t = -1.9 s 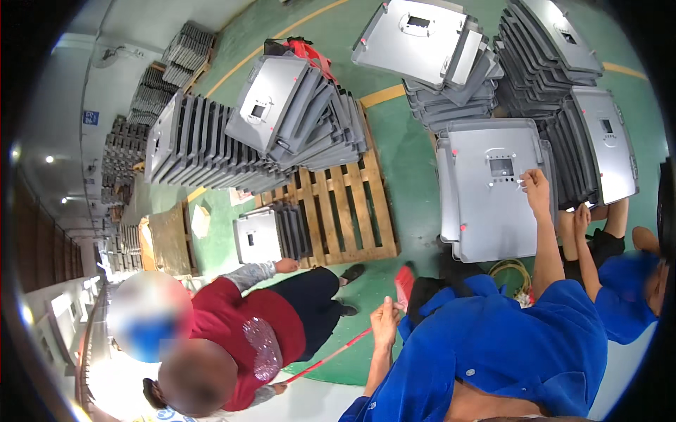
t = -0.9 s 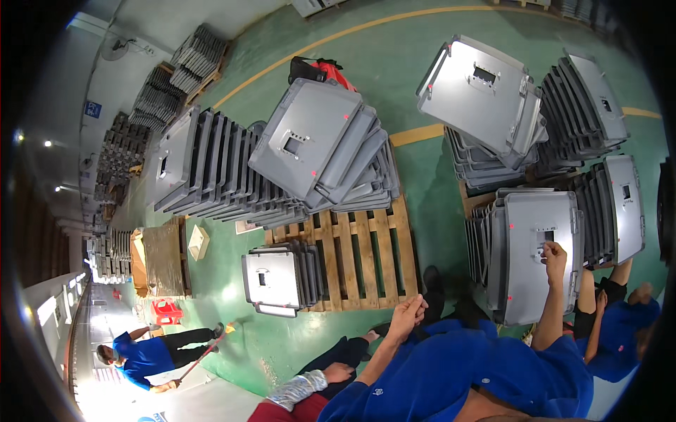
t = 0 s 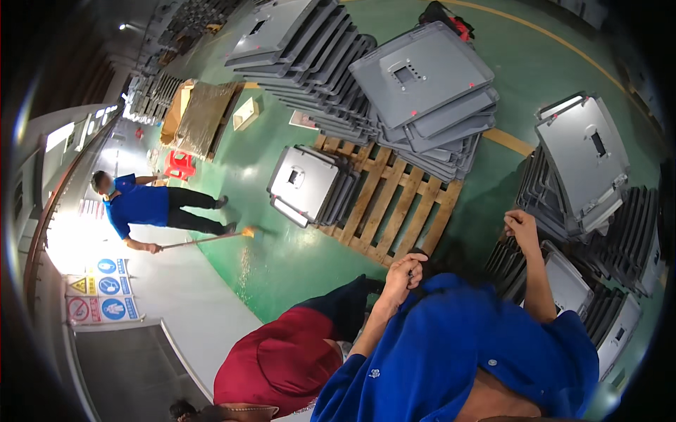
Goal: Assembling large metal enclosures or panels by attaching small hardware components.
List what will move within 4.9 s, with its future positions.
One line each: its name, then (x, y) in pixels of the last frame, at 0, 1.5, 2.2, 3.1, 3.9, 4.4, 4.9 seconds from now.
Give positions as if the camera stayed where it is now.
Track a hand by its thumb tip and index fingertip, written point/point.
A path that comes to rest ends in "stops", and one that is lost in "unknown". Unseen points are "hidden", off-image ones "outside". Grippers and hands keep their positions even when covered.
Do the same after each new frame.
left hand: (414, 261)/(423, 259) (259, 293)/(261, 290) (178, 242)/(179, 243) (151, 214)/(152, 215) (163, 143)/(164, 145) (167, 119)/(168, 121) (265, 93)/(268, 99)
right hand: (508, 217)/(506, 215) (270, 224)/(273, 222) (267, 224)/(269, 224) (278, 253)/(281, 253) (248, 209)/(251, 210) (259, 206)/(263, 206) (251, 223)/(248, 224)

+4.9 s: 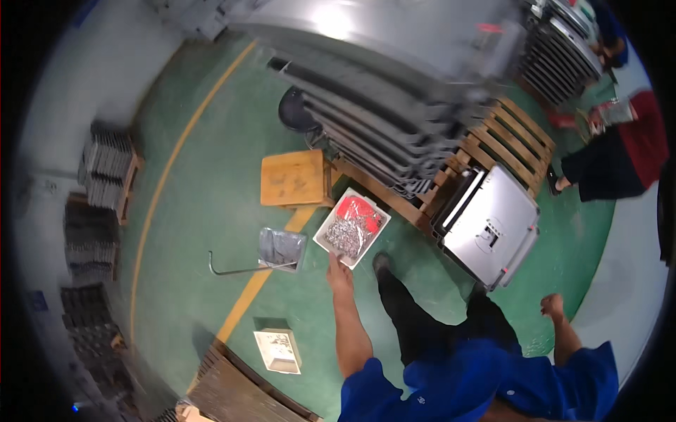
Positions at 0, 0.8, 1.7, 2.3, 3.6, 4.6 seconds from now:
left hand: (330, 252)/(342, 253) (320, 227)/(330, 236) (447, 222)/(448, 235) (462, 189)/(464, 200) (461, 182)/(473, 181) (462, 183)/(465, 190)
right hand: (543, 302)/(543, 307) (489, 291)/(490, 295) (504, 204)/(502, 202) (492, 182)/(490, 176) (470, 199)/(469, 193) (494, 184)/(493, 178)

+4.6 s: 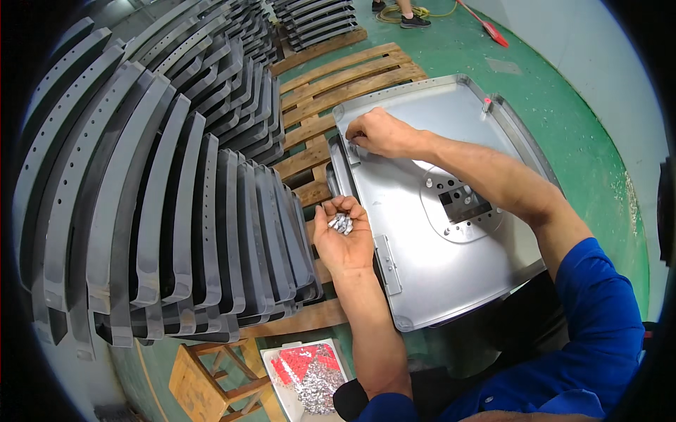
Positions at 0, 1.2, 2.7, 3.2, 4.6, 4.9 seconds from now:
small wooden stool: (211, 382) (211, 382) (211, 382) (211, 382) (207, 387) (191, 404)
left hand: (316, 205)/(328, 207) (317, 203)/(329, 206) (320, 199)/(331, 203) (326, 180)/(345, 194) (197, 405)/(203, 400) (173, 420)/(178, 415)

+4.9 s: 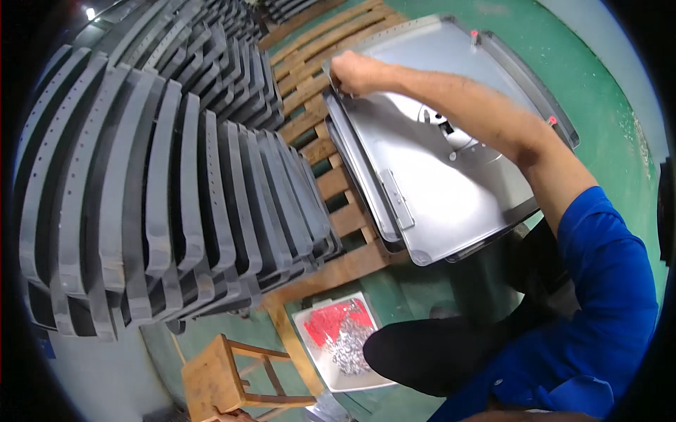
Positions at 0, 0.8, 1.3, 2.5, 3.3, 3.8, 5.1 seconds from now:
small wooden stool: (226, 380) outside outside (511, 235) hidden hidden hidden
handful of small silver screws: hidden hidden hidden hidden (412, 310) (458, 294) hidden
left hand: (212, 402)/(216, 396) outside outside (366, 373)/(382, 377) (362, 270)/(418, 234) (435, 254)/(463, 244) (347, 207)/(367, 218)
right hand: (348, 82)/(347, 80) (383, 86)/(374, 82) (421, 79)/(403, 91) (488, 143)/(476, 131) (480, 332)/(451, 294) (521, 325)/(513, 301) (461, 180)/(460, 181)

